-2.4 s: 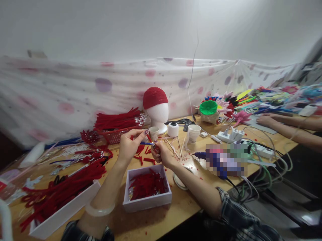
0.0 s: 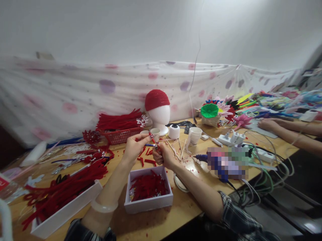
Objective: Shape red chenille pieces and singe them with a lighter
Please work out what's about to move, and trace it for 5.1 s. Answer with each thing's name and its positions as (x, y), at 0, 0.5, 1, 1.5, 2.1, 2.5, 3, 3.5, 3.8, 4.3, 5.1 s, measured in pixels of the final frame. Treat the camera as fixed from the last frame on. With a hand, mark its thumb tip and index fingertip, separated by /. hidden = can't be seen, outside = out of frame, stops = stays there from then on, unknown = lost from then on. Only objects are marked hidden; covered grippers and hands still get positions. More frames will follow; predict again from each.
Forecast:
red lighter: (158, 149) (158, 149) (164, 143) (159, 147) (162, 144) (159, 147) (158, 149) (164, 141) (165, 142) (165, 141) (158, 149)
short red chenille piece: hidden hidden hidden (151, 139) (149, 143) (151, 141) (151, 140) (156, 137) (157, 139) (157, 137) (153, 137)
left hand: (155, 136)/(151, 136) (154, 136)/(151, 137) (157, 158)/(152, 156) (150, 130)/(155, 134) (148, 138)/(147, 141) (149, 136)/(148, 139) (148, 135)/(148, 139) (152, 138)/(151, 139) (156, 141)/(153, 141) (159, 142)/(155, 145) (156, 135)/(151, 135)
right hand: (155, 144)/(158, 153) (154, 143)/(158, 153) (164, 134)/(164, 147) (147, 151)/(149, 154) (151, 145)/(153, 149) (157, 141)/(158, 151) (155, 140)/(157, 152) (156, 141)/(155, 141) (156, 141)/(158, 145) (156, 141)/(158, 145) (155, 143)/(158, 153)

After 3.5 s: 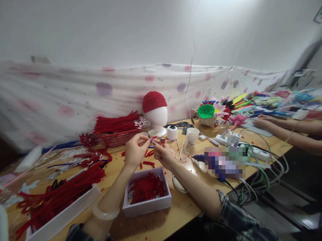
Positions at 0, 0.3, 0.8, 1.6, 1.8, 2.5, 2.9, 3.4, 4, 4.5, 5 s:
red lighter: (162, 143) (163, 143) (163, 142) (157, 151) (157, 151) (160, 147) (164, 145) (156, 151) (155, 154) (160, 146) (162, 146)
short red chenille piece: (153, 139) (155, 141) (155, 139) (150, 139) (149, 139) (147, 138) hidden hidden hidden hidden hidden
left hand: (150, 140)/(149, 140) (154, 142)/(151, 143) (157, 143)/(153, 147) (153, 137)/(148, 137) (153, 137)/(148, 137) (150, 136)/(145, 138) (153, 165)/(153, 162) (149, 134)/(153, 134) (148, 132)/(151, 130) (145, 132)/(151, 129) (158, 143)/(161, 134)
right hand: (154, 143)/(153, 143) (153, 142)/(156, 147) (154, 142)/(156, 146) (154, 144)/(156, 155) (154, 144)/(157, 156) (157, 139)/(159, 153) (164, 135)/(163, 148) (153, 144)/(155, 155) (151, 146)/(156, 157) (159, 137)/(157, 150) (152, 148)/(155, 149)

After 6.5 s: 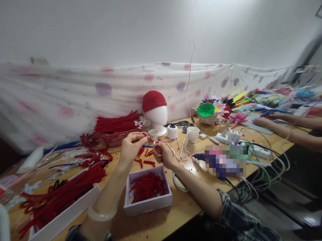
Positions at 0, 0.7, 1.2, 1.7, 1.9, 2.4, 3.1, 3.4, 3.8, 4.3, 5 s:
red lighter: (157, 149) (159, 148) (165, 142) (166, 143) (164, 143) (160, 144) (163, 142) (160, 148) (157, 150) stops
short red chenille piece: (149, 137) (150, 138) (142, 173) hidden hidden hidden hidden hidden hidden hidden hidden
short red chenille piece: hidden hidden hidden hidden hidden (151, 147) (150, 141) (144, 137) (148, 141) stops
left hand: (148, 137)/(147, 138) (149, 138)/(147, 138) (142, 169)/(140, 168) (143, 161)/(142, 159) (142, 166)/(142, 162) (149, 153)/(151, 147) (147, 140)/(147, 139) (139, 135)/(140, 135) (144, 138)/(145, 137) (145, 139)/(146, 138) (147, 136)/(147, 135)
right hand: (155, 143)/(158, 153) (155, 142)/(159, 153) (165, 133)/(164, 146) (166, 133)/(165, 146) (164, 134)/(163, 146) (150, 144)/(151, 147) (153, 142)/(154, 146) (157, 141)/(159, 152) (154, 144)/(158, 155) (156, 140)/(159, 154) (154, 146)/(156, 156)

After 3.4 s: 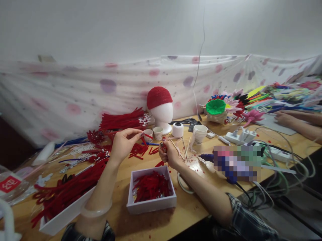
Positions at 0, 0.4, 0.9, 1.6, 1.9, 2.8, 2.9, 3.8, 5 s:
red lighter: (164, 147) (161, 150) (162, 149) (160, 150) (160, 150) (169, 143) (171, 142) (166, 145) (163, 148)
short red chenille piece: (147, 136) (152, 140) (153, 140) (153, 139) (153, 140) (160, 135) (162, 136) (156, 139) (152, 136)
left hand: (142, 134)/(144, 133) (147, 137)/(149, 136) (148, 138)/(150, 137) (150, 135)/(151, 133) (151, 134)/(151, 133) (155, 138)/(152, 138) (158, 141)/(156, 139) (160, 139)/(157, 136) (156, 135)/(153, 134)
right hand: (161, 140)/(163, 151) (158, 143)/(162, 155) (160, 139)/(163, 153) (158, 145)/(160, 155) (157, 145)/(161, 155) (159, 142)/(158, 140) (161, 140)/(161, 143) (156, 144)/(152, 145) (161, 142)/(161, 151)

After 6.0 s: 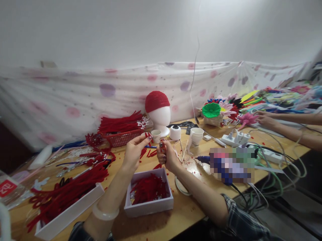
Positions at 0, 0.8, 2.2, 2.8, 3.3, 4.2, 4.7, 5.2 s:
red lighter: (162, 148) (159, 151) (174, 142) (163, 147) (162, 147) (161, 147) (159, 149) (159, 152)
short red chenille piece: hidden hidden hidden (153, 152) (152, 146) (154, 145) (150, 143) (148, 145)
left hand: (154, 138)/(150, 136) (155, 138)/(150, 138) (157, 165)/(156, 164) (150, 158)/(151, 157) (153, 145)/(155, 143) (155, 142)/(153, 142) (149, 142)/(147, 140) (145, 142)/(146, 140)
right hand: (161, 140)/(159, 152) (157, 145)/(157, 154) (175, 137)/(172, 143) (156, 152)/(160, 153) (154, 149)/(157, 152) (151, 149)/(152, 152) (152, 148)/(152, 154) (156, 147)/(159, 156)

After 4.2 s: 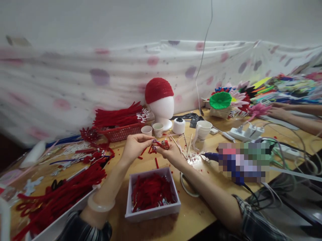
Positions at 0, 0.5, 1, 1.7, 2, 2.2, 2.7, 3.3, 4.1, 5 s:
red lighter: (165, 145) (164, 147) (163, 149) (164, 146) (164, 147) (162, 150) (164, 148) (160, 152) (165, 145) (170, 144)
short red chenille piece: (157, 143) (153, 142) (150, 143) (151, 142) (152, 142) (152, 142) (149, 138) (150, 141) (150, 138) (156, 142)
left hand: (159, 140)/(155, 138) (152, 140)/(148, 137) (147, 141)/(147, 138) (146, 140)/(146, 137) (146, 140)/(145, 137) (148, 141)/(147, 139) (147, 137)/(143, 135) (146, 135)/(145, 133) (144, 133)/(141, 131) (161, 143)/(156, 139)
right hand: (153, 148)/(155, 151) (155, 147)/(155, 153) (159, 144)/(163, 154) (163, 139)/(162, 150) (161, 142)/(163, 151) (159, 143)/(163, 152) (160, 139)/(161, 151) (157, 147)/(160, 154) (163, 136)/(161, 148) (158, 145)/(155, 146)

